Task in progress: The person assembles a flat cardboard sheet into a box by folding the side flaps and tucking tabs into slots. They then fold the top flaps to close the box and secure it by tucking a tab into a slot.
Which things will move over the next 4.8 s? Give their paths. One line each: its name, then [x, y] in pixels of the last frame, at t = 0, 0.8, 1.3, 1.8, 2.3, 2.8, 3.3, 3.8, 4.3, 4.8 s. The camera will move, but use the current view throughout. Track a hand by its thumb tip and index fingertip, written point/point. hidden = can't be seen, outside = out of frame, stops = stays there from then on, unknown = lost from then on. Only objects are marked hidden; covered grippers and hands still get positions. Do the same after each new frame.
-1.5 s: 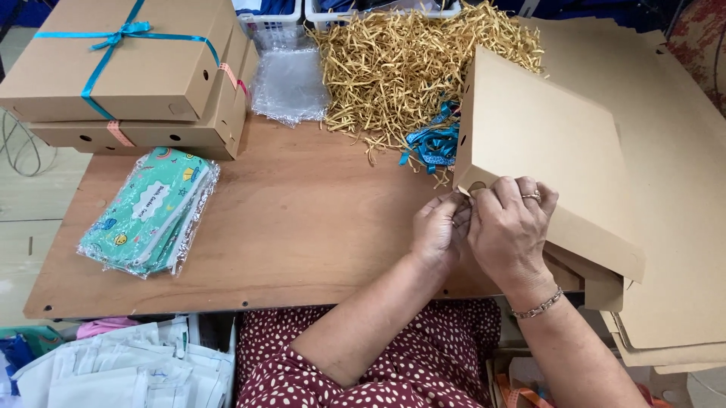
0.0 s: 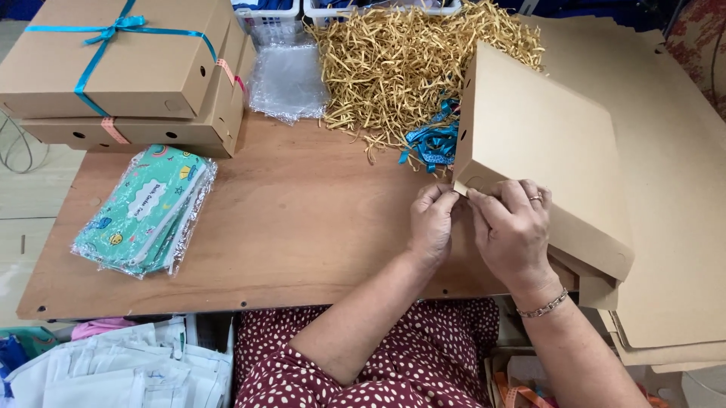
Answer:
brown cardboard folding box without ribbon: [542, 162] [544, 157] [543, 157] [542, 154] [533, 161] [526, 159] [507, 125] [472, 130] [462, 123] [456, 165]
left hand: [460, 191]/[458, 190] [472, 183]/[464, 154] [477, 191]/[465, 163] [464, 184]/[463, 160] [430, 159]/[448, 160] [454, 173]/[443, 179] [357, 142]/[361, 130] [368, 165]/[341, 101] [347, 140]/[353, 114] [366, 186]/[338, 131]
right hand: [474, 194]/[473, 198] [479, 191]/[498, 185] [479, 202]/[507, 154] [477, 205]/[507, 151] [463, 212]/[487, 160] [438, 234]/[458, 180] [574, 201]/[609, 176] [552, 199]/[555, 200] [531, 200]/[519, 176] [546, 180]/[528, 182]

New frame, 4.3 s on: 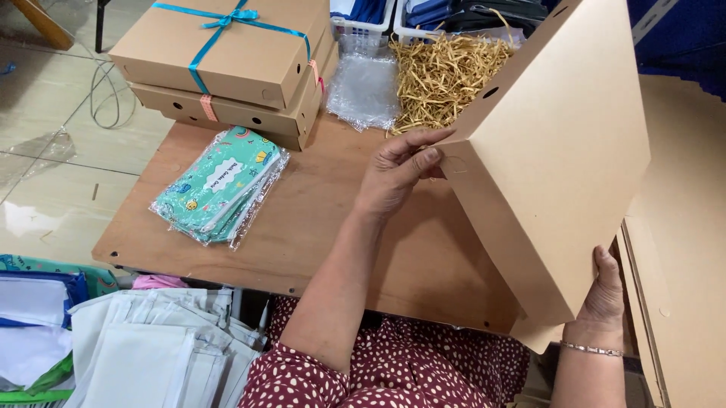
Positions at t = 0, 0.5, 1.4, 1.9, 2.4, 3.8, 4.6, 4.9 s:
brown cardboard folding box without ribbon: [547, 159] [533, 198] [663, 112] [695, 96] [694, 97] [664, 97] [646, 122] [640, 124]
left hand: [437, 153]/[447, 130] [452, 201]/[435, 143] [547, 151]/[518, 56] [524, 159]/[530, 109] [541, 164]/[515, 121] [506, 145]/[494, 128] [501, 153]/[487, 131] [496, 157]/[484, 122]
right hand: [599, 248]/[586, 222] [620, 232]/[595, 230] [633, 181]/[662, 178] [569, 147]/[551, 138] [556, 176]/[594, 148] [545, 114]/[566, 109] [519, 144]/[538, 111] [511, 165]/[540, 105]

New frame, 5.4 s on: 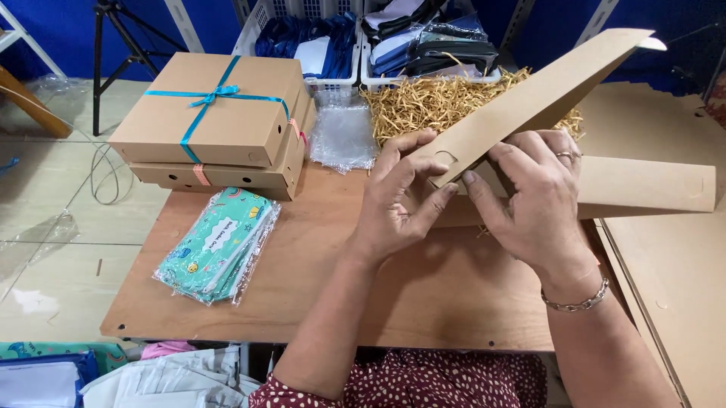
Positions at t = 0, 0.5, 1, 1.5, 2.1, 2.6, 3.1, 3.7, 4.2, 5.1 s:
brown cardboard folding box without ribbon: [564, 145] [562, 150] [566, 153] [556, 153] [559, 149] [561, 170] [556, 187] [558, 204] [559, 176] [475, 187]
left hand: [450, 187]/[445, 166] [440, 193]/[439, 175] [434, 189]/[435, 177] [430, 191]/[434, 171] [446, 200]/[446, 164] [444, 197]/[442, 174] [430, 210]/[437, 190] [419, 242]/[409, 232] [426, 209]/[403, 184] [341, 180]/[385, 174]
right hand: [469, 174]/[478, 157] [483, 165]/[520, 132] [473, 168]/[487, 152] [470, 165]/[470, 170] [541, 135]/[518, 108] [542, 160]/[531, 155] [549, 202]/[529, 167] [518, 242]/[526, 177] [538, 218]/[523, 202] [427, 239]/[448, 226]

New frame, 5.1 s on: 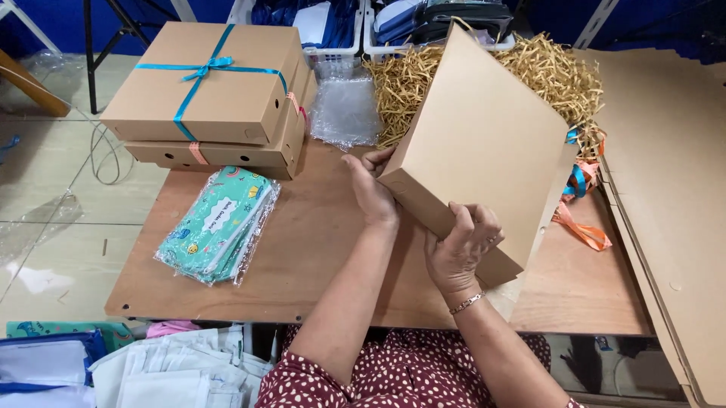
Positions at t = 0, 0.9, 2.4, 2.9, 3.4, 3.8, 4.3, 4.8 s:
brown cardboard folding box without ribbon: [482, 164] [436, 140] [411, 226] [401, 228] [383, 240] [387, 242] [389, 248] [387, 250]
left hand: [341, 158]/[387, 150] [321, 141]/[324, 134] [449, 163]/[435, 144] [540, 186]/[489, 145] [511, 194]/[502, 177] [514, 196]/[517, 187] [517, 206]/[509, 205] [530, 207]/[514, 203]
right hand: [431, 219]/[453, 205] [547, 211]/[565, 193] [515, 231]/[507, 224] [486, 239]/[496, 215] [485, 204]/[488, 194] [497, 200]/[500, 188] [507, 203]/[509, 198] [511, 219]/[500, 214]

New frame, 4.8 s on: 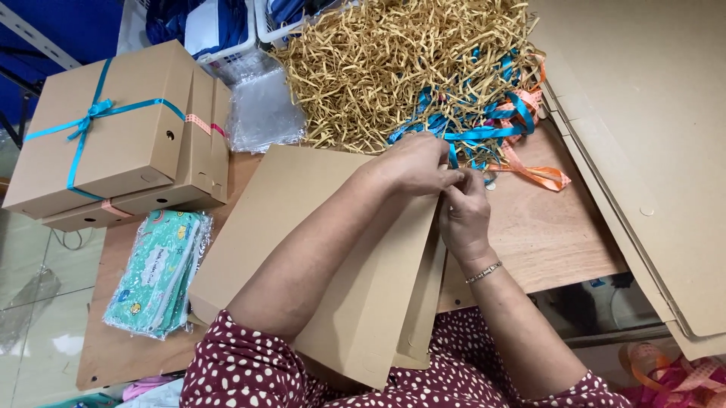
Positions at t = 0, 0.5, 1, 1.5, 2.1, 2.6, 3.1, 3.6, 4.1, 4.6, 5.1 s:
brown cardboard folding box without ribbon: [323, 258] [321, 258] [322, 258] [329, 249] [331, 247] [332, 245] [322, 248] [321, 248] [320, 250] [324, 244] [330, 242]
left hand: [456, 175]/[443, 172] [424, 171]/[448, 157] [434, 183]/[444, 183] [435, 271]/[430, 176] [423, 275]/[429, 220] [426, 283]/[420, 242] [407, 264]/[415, 239] [398, 262]/[405, 249] [403, 262]/[409, 247] [406, 258]/[414, 238] [446, 240]/[429, 213]
right hand: [450, 187]/[436, 185] [437, 185]/[427, 175] [426, 191]/[431, 182] [426, 176]/[432, 169] [448, 177]/[447, 179] [451, 183]/[448, 186] [447, 188]/[440, 197] [435, 182]/[442, 180] [441, 186]/[456, 168] [454, 160]/[449, 168] [444, 164]/[444, 161]

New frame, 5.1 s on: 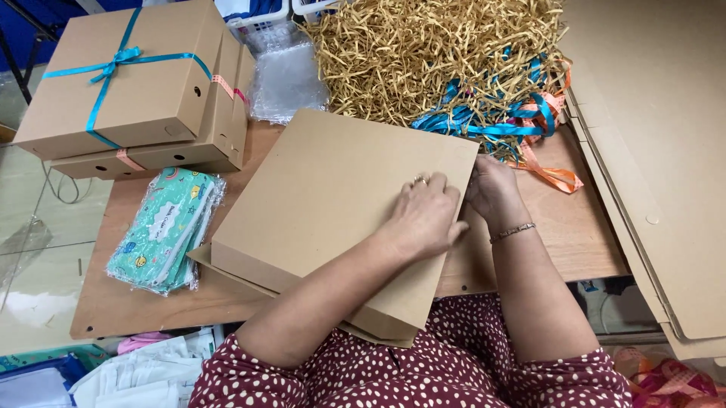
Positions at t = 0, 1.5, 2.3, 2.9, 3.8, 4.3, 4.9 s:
brown cardboard folding box without ribbon: [344, 221] [330, 230] [356, 228] [353, 230] [373, 240] [385, 245] [431, 120]
left hand: [464, 227]/[449, 200] [455, 129]/[429, 154] [451, 252]/[434, 185] [404, 246]/[380, 200] [316, 247]/[254, 242] [320, 245]/[277, 237] [303, 222]/[279, 157]
right hand: [461, 158]/[461, 155] [422, 204]/[425, 200] [486, 188]/[470, 195] [469, 178]/[495, 165] [460, 181]/[473, 182] [466, 205]/[464, 181] [540, 188]/[534, 156]

